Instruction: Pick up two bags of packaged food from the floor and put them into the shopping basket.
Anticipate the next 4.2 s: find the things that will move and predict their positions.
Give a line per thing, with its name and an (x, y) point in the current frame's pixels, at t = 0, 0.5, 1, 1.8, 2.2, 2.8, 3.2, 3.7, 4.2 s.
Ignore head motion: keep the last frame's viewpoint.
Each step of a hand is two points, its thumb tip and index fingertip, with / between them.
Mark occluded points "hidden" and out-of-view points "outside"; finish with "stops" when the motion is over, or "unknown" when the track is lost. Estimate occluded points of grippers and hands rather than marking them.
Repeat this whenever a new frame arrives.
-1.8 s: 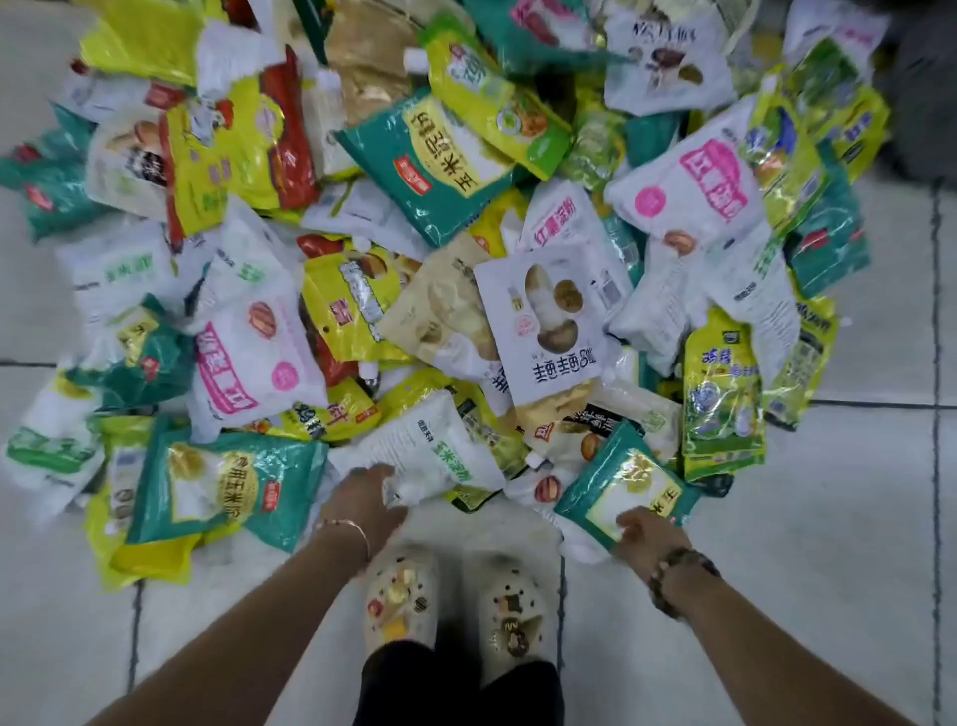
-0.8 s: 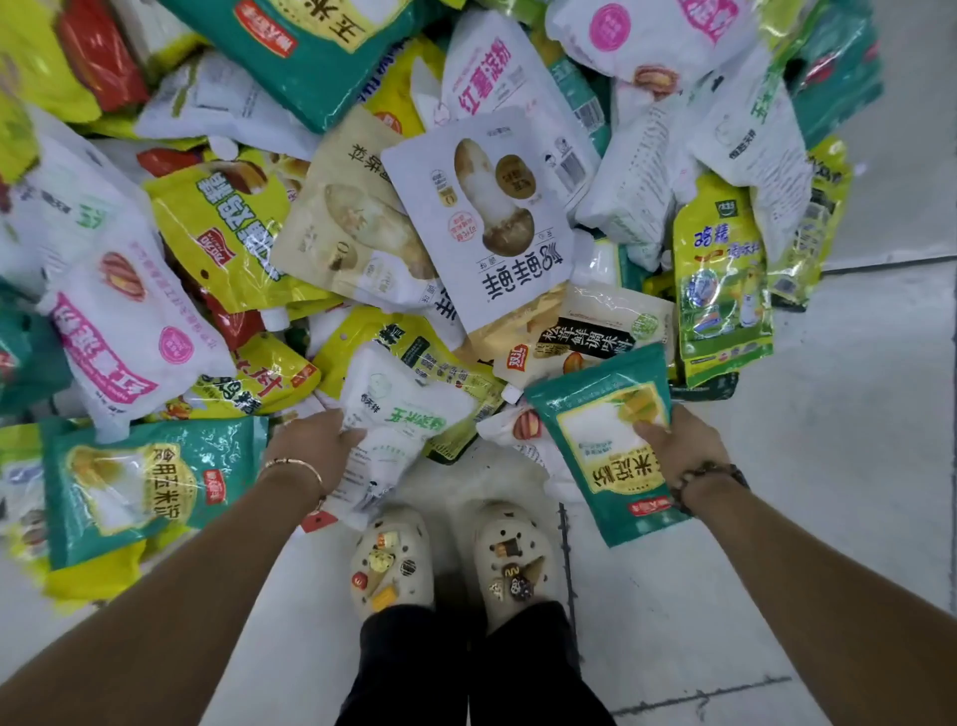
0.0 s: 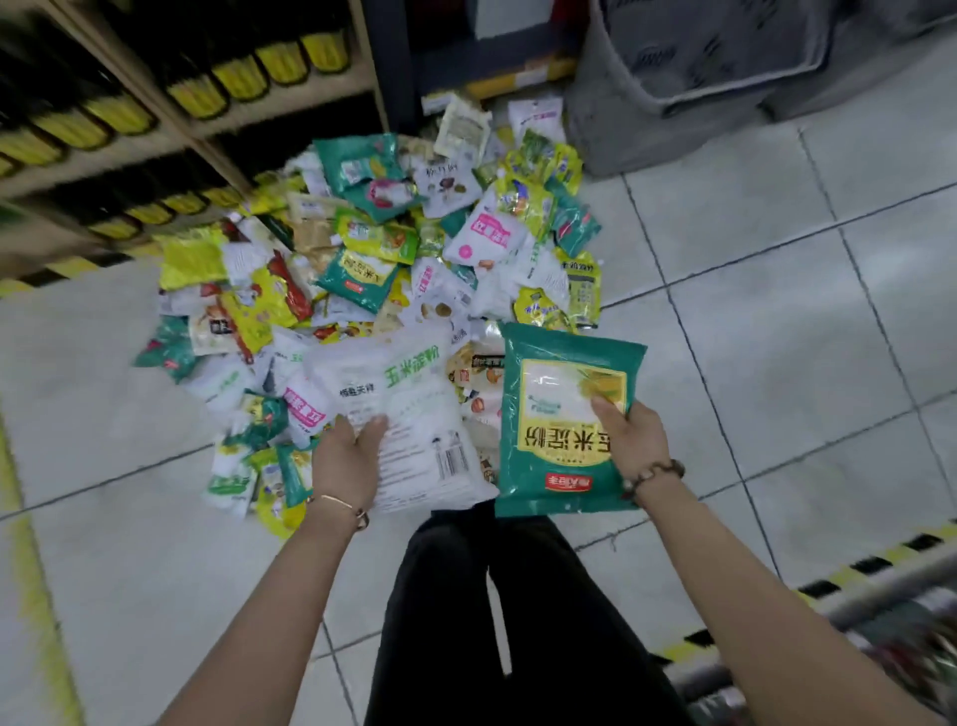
white corn starch bag with green lettering: (401, 416) (520, 438) outside outside outside outside (676, 5) (606, 108) (591, 125)
teal corn starch bag with yellow label: (565, 419) (758, 480) outside outside outside outside outside (664, 88) (640, 99)
left hand: (375, 414)/(368, 448) (488, 424)/(475, 467) (943, 352)/outside outside outside outside outside/(656, 19) (600, 97)/(594, 113) (583, 120)/(578, 132)
right hand: (591, 396)/(590, 416) (818, 441)/(812, 476) outside outside outside outside outside (663, 76)/(667, 90) (640, 97)/(644, 104)

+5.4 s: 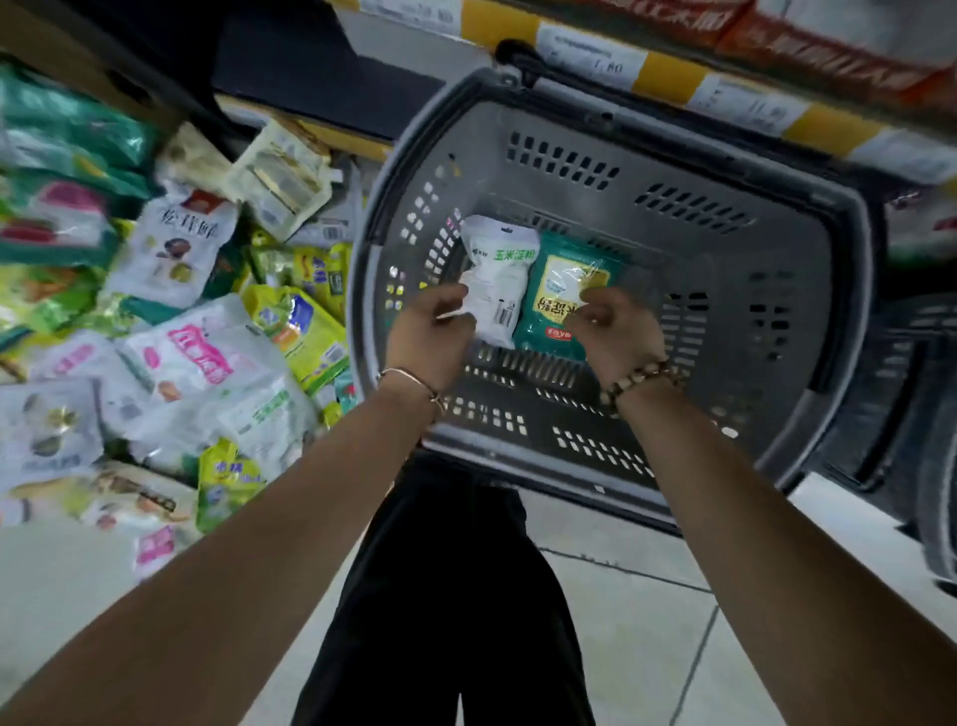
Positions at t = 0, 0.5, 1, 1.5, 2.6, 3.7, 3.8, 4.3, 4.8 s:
white corn starch bag with green lettering: (272, 422) (272, 422) (272, 422) (272, 422) (271, 449) (267, 431) (364, 370) (496, 300) (527, 294)
teal starch bag with sweet potato picture: hidden (372, 376) (372, 376) (372, 376) (379, 387) (530, 379) (628, 365) (657, 343) (622, 314)
left hand: (462, 320)/(463, 295) (277, 470)/(269, 443) (247, 498)/(232, 484) (271, 447)/(230, 441) (254, 440)/(252, 462) (253, 376)/(213, 437) (330, 330)/(292, 389) (486, 281)/(468, 280) (526, 280)/(520, 282)
right hand: (567, 312)/(576, 293) (322, 441)/(324, 416) (309, 437)/(320, 426) (361, 371)/(380, 374) (374, 379)/(406, 377) (582, 329)/(600, 371) (680, 323)/(704, 371) (694, 328)/(698, 337) (646, 305)/(654, 307)

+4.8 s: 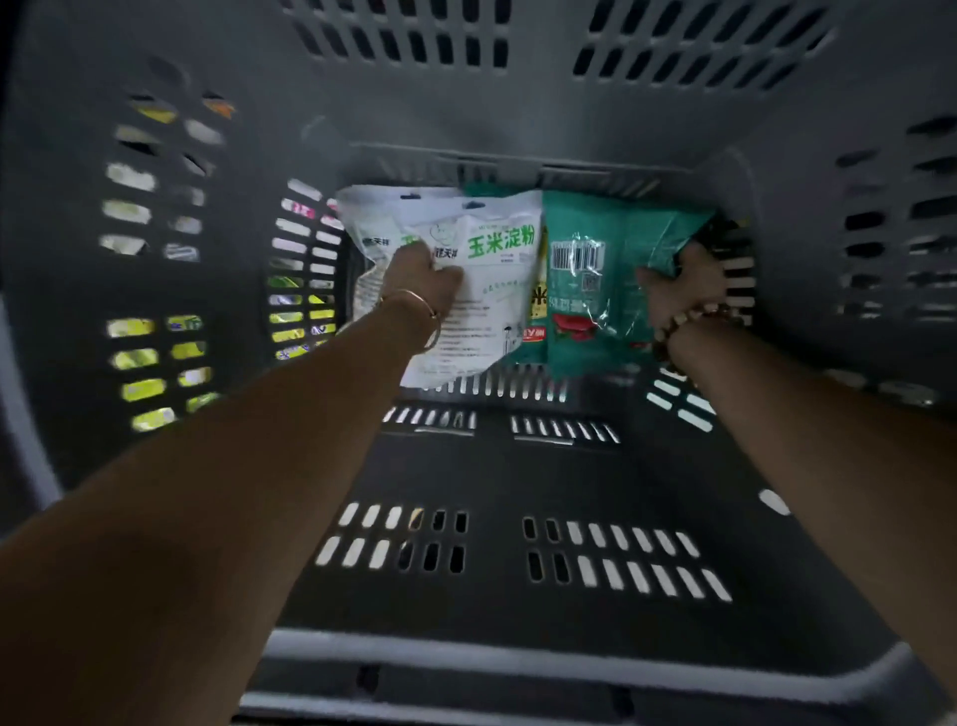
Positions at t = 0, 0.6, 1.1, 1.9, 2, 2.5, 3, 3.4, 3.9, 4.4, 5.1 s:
white corn starch bag with green lettering: (461, 287) (476, 274) (474, 277) (460, 271) stops
white and pink sweet potato starch bag: (10, 494) (10, 494) (10, 494) (10, 494) (10, 494) (10, 494) (10, 494) (10, 494) (10, 494) (53, 508) outside
yellow seasoning pouch with white spout: (158, 442) (158, 442) (158, 442) (158, 442) (158, 442) (158, 442) (158, 442) (158, 442) (173, 456) (131, 476) outside
left hand: (452, 266)/(445, 272) (493, 305)/(463, 231) (502, 318)/(486, 223) (440, 342)/(404, 264) (379, 363)/(341, 268) outside (97, 635)/(61, 597) (124, 534)/(80, 504) (85, 480)/outside (60, 484)/(32, 499) outside
right hand: (648, 260)/(662, 259) (599, 300)/(637, 222) (566, 338)/(594, 232) (521, 342)/(547, 252) (482, 358)/(507, 261) outside (127, 544)/(151, 498) (235, 460)/(265, 420) (196, 432)/(275, 406) (177, 444)/(231, 416) outside

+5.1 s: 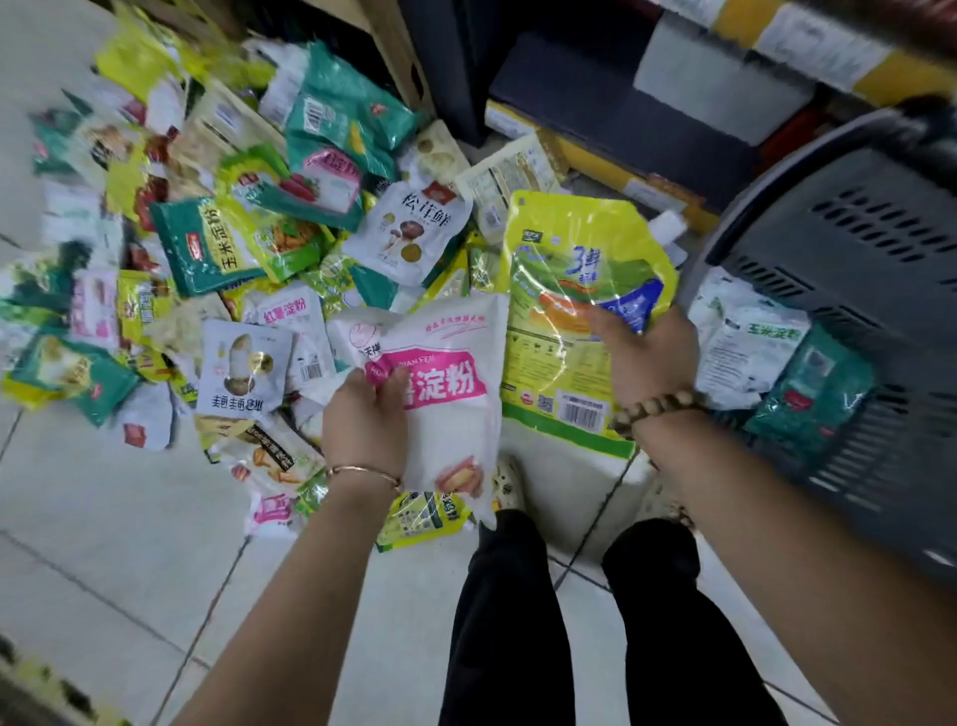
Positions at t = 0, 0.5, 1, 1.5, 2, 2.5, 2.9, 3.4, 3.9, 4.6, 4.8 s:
white and pink sweet potato starch bag: (426, 401) (801, 368) (794, 348) (708, 359) (739, 348) (714, 345) (716, 335) stops
yellow seasoning pouch with white spout: (580, 317) outside (906, 421) (783, 393) (793, 395) (773, 387) (782, 388) stops
left hand: (400, 364)/(389, 397) (707, 315)/(684, 345) (731, 334)/(720, 324) (675, 349)/(660, 334) (706, 390)/(736, 320) (674, 387)/(703, 319) (666, 380)/(698, 330) (780, 363)/(772, 302) (578, 408)/(553, 347) (440, 446)/(420, 410) (438, 427)/(429, 391)
right hand: (602, 301)/(633, 320) outside (896, 409)/(907, 424) (781, 389)/(787, 394) (746, 406)/(793, 350) (713, 407)/(760, 344) (746, 393)/(775, 341) (788, 399)/(814, 348) (647, 407)/(666, 338) (490, 410)/(490, 388) (498, 398)/(498, 381)

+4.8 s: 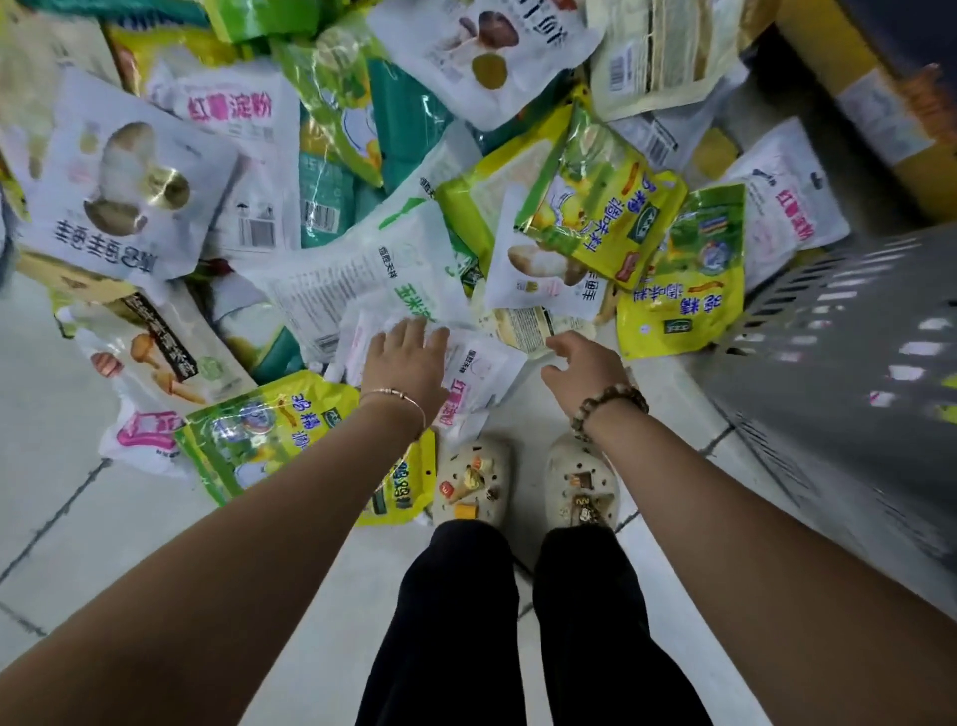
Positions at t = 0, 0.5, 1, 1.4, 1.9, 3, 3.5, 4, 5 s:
white and pink sweet potato starch bag: (441, 371) (441, 371) (479, 306) (456, 329) (447, 314) outside (919, 430) (918, 418) (929, 417)
yellow and green chicken bouillon bag: (601, 198) (601, 198) (592, 200) (585, 263) (671, 256) outside outside outside outside
left hand: (442, 376)/(442, 318) (456, 343)/(469, 321) (446, 293)/(433, 294) (423, 303)/(416, 312) (376, 261)/(356, 302) outside (940, 383)/(880, 384) (916, 386)/(920, 336) (901, 452)/outside
right hand: (549, 359)/(549, 333) (582, 284)/(582, 270) (606, 195)/(624, 123) (590, 246)/(636, 228) (675, 210)/(718, 238) outside outside outside (952, 511)/outside

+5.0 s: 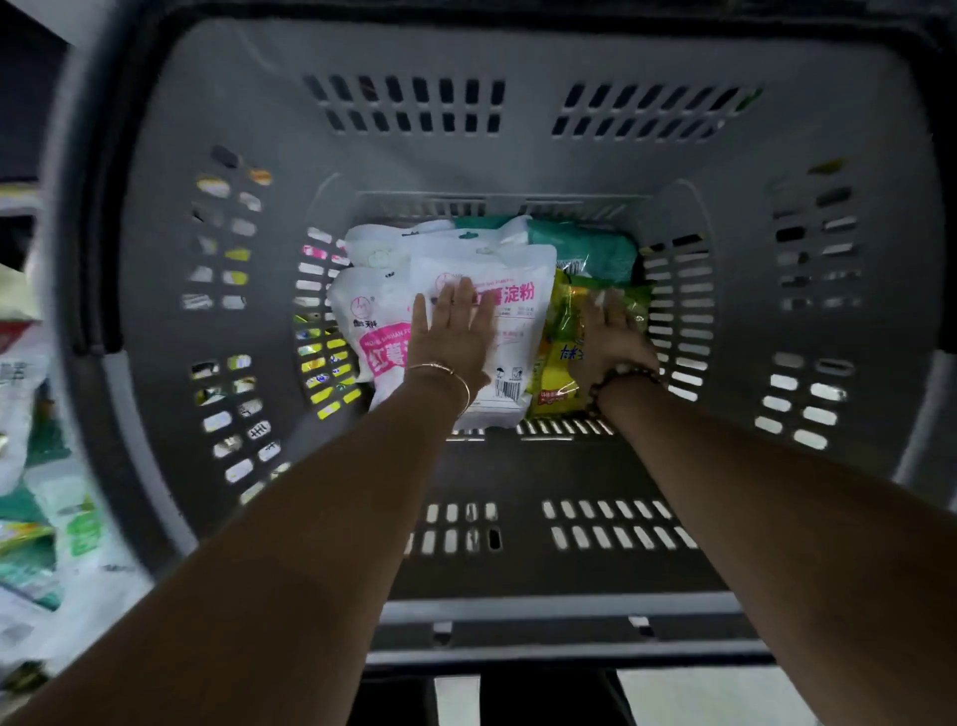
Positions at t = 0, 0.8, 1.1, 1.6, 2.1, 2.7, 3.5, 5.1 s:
yellow and green chicken bouillon bag: (588, 344) (566, 369) (566, 369) hidden hidden hidden hidden hidden
white corn starch bag with green lettering: (123, 592) (123, 592) (123, 592) (123, 592) (151, 566) (140, 581) outside (403, 289)
white and gold mushroom seasoning pouch: (225, 445) (225, 445) (225, 445) (225, 445) (233, 451) (219, 521) outside (515, 296)
left hand: (490, 367)/(483, 285) outside outside (165, 600)/(99, 584) (169, 554)/(97, 559) (135, 575)/(100, 598) outside (374, 249)/(360, 238)
right hand: (579, 356)/(588, 289) outside (43, 725)/(29, 650) (227, 495)/(213, 463) (230, 456)/(219, 391) (209, 500)/(218, 491) outside (524, 266)/(563, 277)

